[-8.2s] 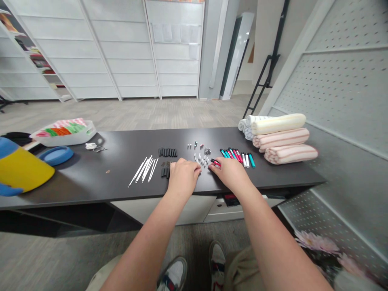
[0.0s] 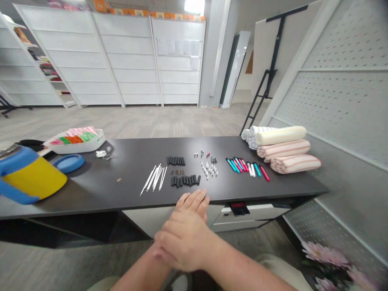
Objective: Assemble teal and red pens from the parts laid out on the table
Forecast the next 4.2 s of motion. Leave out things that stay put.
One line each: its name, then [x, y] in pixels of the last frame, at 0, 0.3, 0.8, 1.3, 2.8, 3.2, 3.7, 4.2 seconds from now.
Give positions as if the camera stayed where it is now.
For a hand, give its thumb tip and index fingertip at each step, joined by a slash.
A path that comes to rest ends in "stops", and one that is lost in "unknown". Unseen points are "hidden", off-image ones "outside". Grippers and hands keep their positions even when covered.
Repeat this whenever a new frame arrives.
teal pen barrel: [230, 165] [230, 165] [230, 165] [232, 163] [157, 180] [136, 190] [134, 186] [177, 186]
white ink refill: hidden hidden hidden hidden hidden [149, 177] [148, 172] [197, 176]
left hand: [203, 208]/[209, 199] [205, 210]/[209, 200] [206, 209]/[210, 200] [207, 210]/[210, 200] [155, 186]/[159, 180] [141, 191]/[137, 195] [140, 184]/[139, 188] [183, 184]/[183, 187]

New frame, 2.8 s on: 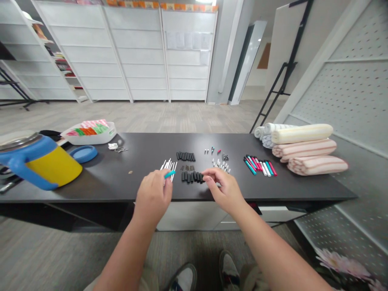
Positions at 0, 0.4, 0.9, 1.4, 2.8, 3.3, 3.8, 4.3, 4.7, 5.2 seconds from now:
teal pen barrel: [169, 174] [148, 183] [146, 179] [190, 181] [188, 182] stops
white ink refill: hidden [160, 171] [159, 165] [211, 172] [207, 170] stops
left hand: [168, 180]/[170, 174] [152, 184]/[148, 188] [152, 177]/[150, 181] [195, 179]/[195, 182] [197, 182]/[193, 187] [197, 184]/[192, 188] [197, 185]/[196, 187] stops

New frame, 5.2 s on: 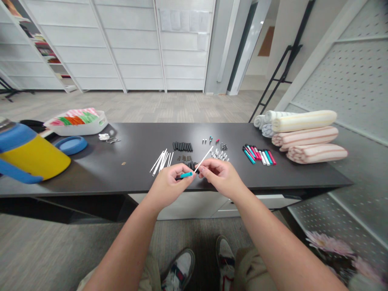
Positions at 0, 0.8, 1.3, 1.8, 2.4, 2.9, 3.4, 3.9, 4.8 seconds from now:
teal pen barrel: [186, 175] [185, 175] [186, 174] [188, 177] [187, 176] [187, 176] [188, 179] [191, 186] [202, 183]
white ink refill: [204, 159] [203, 159] [206, 159] [205, 161] [206, 161] [205, 162] [203, 159] [203, 169] [200, 166]
left hand: [195, 175]/[194, 179] [193, 175]/[196, 179] [195, 175]/[195, 177] [196, 177]/[197, 180] [196, 175]/[191, 180] [196, 175]/[193, 180] [195, 178]/[195, 183] [198, 190]/[198, 192] [211, 187]/[206, 190]
right hand: [199, 169]/[197, 171] [199, 169]/[197, 171] [198, 170]/[198, 173] [198, 172]/[198, 174] [198, 172]/[196, 174] [198, 172]/[196, 174] [197, 172]/[198, 175] [204, 163]/[199, 169] [202, 165]/[200, 171]

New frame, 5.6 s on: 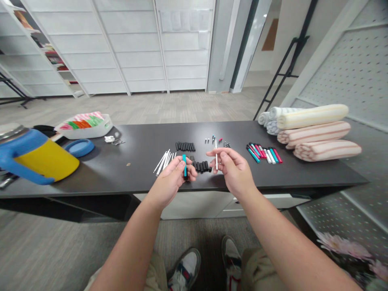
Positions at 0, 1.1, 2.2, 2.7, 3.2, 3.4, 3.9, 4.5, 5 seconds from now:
teal pen barrel: [185, 166] [182, 166] [183, 166] [184, 166] [184, 167] [184, 167] [185, 167] [194, 163] [199, 163]
white ink refill: [216, 155] [241, 154] [237, 158] [229, 160] [229, 160] [229, 160] [225, 166] [213, 170] [215, 170]
left hand: [187, 161]/[190, 165] [183, 159]/[189, 163] [185, 159]/[190, 165] [185, 160]/[190, 165] [186, 160]/[190, 166] [186, 160]/[191, 166] [187, 162]/[191, 166] [207, 163]/[204, 168] [212, 162]/[209, 171]
right hand: [221, 153]/[214, 153] [231, 159]/[235, 159] [231, 159]/[232, 160] [224, 161]/[222, 162] [224, 161]/[222, 161] [224, 162]/[222, 162] [221, 166]/[221, 165] [207, 168]/[205, 166] [210, 167]/[205, 165]

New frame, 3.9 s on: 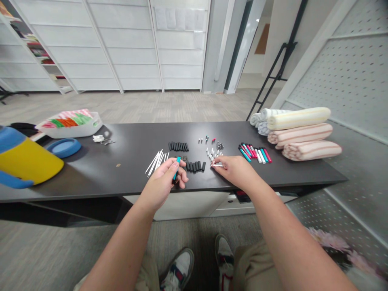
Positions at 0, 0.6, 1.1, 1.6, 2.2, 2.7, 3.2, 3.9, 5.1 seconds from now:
teal pen barrel: [177, 167] [186, 164] [192, 164] [190, 162] [188, 167] [191, 168] [193, 168] [186, 163] [189, 167]
white ink refill: [218, 166] [206, 171] [208, 171] [209, 168] [206, 166] [204, 171] [204, 173] [212, 152] [207, 170]
left hand: [180, 163]/[184, 167] [199, 163]/[197, 169] [204, 163]/[202, 172] [198, 163]/[199, 172] [192, 169]/[196, 170] [188, 170]/[193, 168] [193, 171]/[191, 171] [187, 166]/[195, 163] [188, 169]/[198, 166]
right hand: [214, 166]/[214, 166] [200, 169]/[198, 167] [202, 167]/[198, 165] [201, 169]/[197, 168] [201, 167]/[200, 167] [202, 171]/[199, 169] [200, 170]/[198, 169] [211, 159]/[206, 159] [203, 173]/[195, 171]

